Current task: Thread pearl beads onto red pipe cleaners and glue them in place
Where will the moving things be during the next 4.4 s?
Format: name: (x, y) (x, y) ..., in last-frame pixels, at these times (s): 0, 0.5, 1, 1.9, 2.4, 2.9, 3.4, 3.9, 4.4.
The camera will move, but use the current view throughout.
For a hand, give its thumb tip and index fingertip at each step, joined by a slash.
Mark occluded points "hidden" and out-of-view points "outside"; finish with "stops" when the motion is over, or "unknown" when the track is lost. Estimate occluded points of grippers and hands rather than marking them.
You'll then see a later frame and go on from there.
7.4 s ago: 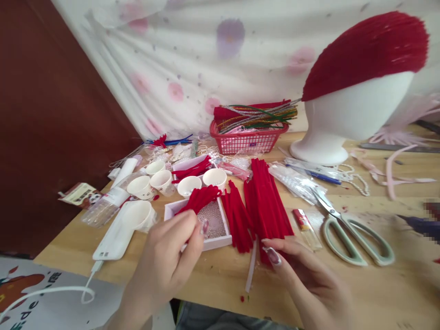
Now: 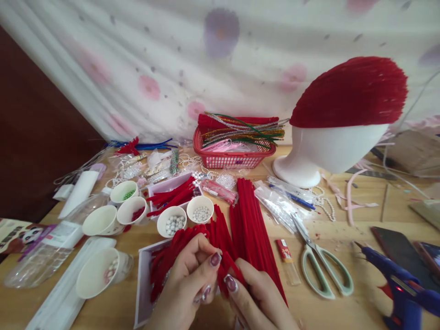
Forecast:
bent red pipe cleaner: (227, 272) (234, 265) (219, 287) (227, 294) (229, 289) (233, 288) (239, 283) (262, 265) (260, 267)
large white pearl bead: hidden (224, 261) (206, 293) (213, 293) (215, 286) (218, 289) (228, 279) (254, 257) (252, 261)
large white pearl bead: hidden hidden hidden (213, 251) (218, 255) (227, 260) (235, 264) (260, 248) (258, 252)
left hand: (217, 252)/(213, 263) (209, 244)/(201, 231) (208, 247)/(203, 250) (219, 245)/(212, 244) (222, 250)/(216, 253) (234, 263)/(227, 262) (220, 257)/(218, 280) (221, 246)/(217, 264) (213, 216)/(208, 210)

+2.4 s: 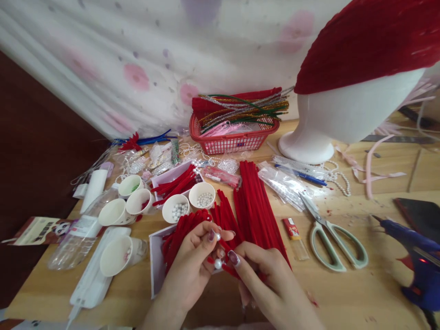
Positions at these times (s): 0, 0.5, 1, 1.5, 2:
bent red pipe cleaner: (230, 266) (234, 265) (241, 260) (266, 244) (264, 245)
large white pearl bead: (218, 264) (220, 266) (231, 258) (257, 237) (255, 240)
large white pearl bead: (217, 237) (228, 240) (237, 244) (263, 228) (261, 232)
left hand: (220, 232)/(216, 234) (232, 243)/(228, 242) (216, 238)/(215, 259) (220, 228)/(219, 244) (215, 200)/(210, 196)
right hand: (229, 254)/(238, 287) (233, 255)/(242, 285) (243, 252)/(247, 282) (270, 235)/(271, 264) (269, 240)/(270, 265)

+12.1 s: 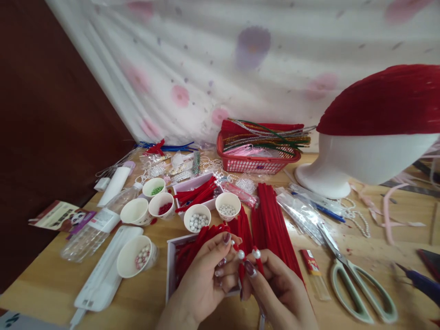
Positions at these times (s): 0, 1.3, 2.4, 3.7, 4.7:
bent red pipe cleaner: (249, 269) (266, 280) (268, 284) (259, 277) (242, 299)
large white pearl bead: (241, 255) (255, 268) (258, 271) (255, 268) (232, 302)
large white pearl bead: (257, 254) (271, 265) (277, 271) (260, 260) (235, 273)
small white pearl bead: (232, 243) hidden hidden (251, 262) (225, 299)
left hand: (234, 237)/(236, 243) (254, 255)/(243, 266) (251, 259)/(251, 262) (236, 249)/(224, 230) (232, 252)/(230, 258)
right hand: (249, 263)/(242, 278) (267, 275)/(257, 294) (269, 278)/(259, 298) (268, 278)/(251, 280) (242, 286)/(237, 310)

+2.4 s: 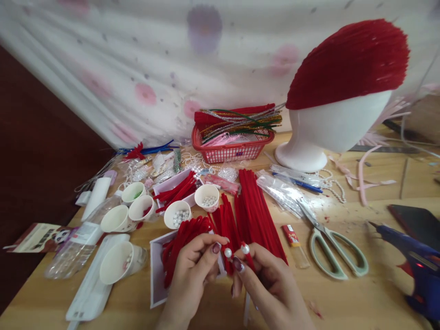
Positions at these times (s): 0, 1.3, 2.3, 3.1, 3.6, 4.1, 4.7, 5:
bent red pipe cleaner: (237, 263) (227, 258) (209, 281) (209, 283) (211, 279) (214, 280) (216, 266) (217, 260)
large white pearl bead: (228, 253) (224, 251) (200, 286) (202, 287) (204, 279) (206, 279) (209, 264) (213, 254)
large white pearl bead: (245, 249) (229, 243) (205, 259) (205, 259) (208, 257) (211, 259) (217, 246) (219, 250)
small white pearl bead: hidden (220, 246) (194, 285) (196, 285) (198, 278) (200, 279) (204, 262) (209, 249)
small white pearl bead: hidden hidden (196, 248) (198, 253) (202, 254) (206, 256) (214, 241) (216, 245)
left hand: (219, 243)/(225, 246) (205, 236)/(198, 221) (198, 240)/(202, 246) (199, 238)/(205, 251) (199, 241)/(206, 252) (208, 251)/(209, 253) (198, 238)/(207, 234) (214, 260)/(207, 243)
right hand: (234, 257)/(231, 277) (231, 258)/(223, 262) (208, 269)/(206, 292) (210, 269)/(211, 294) (213, 264)/(214, 290) (215, 262)/(217, 292) (216, 255)/(215, 281) (216, 261)/(217, 286)

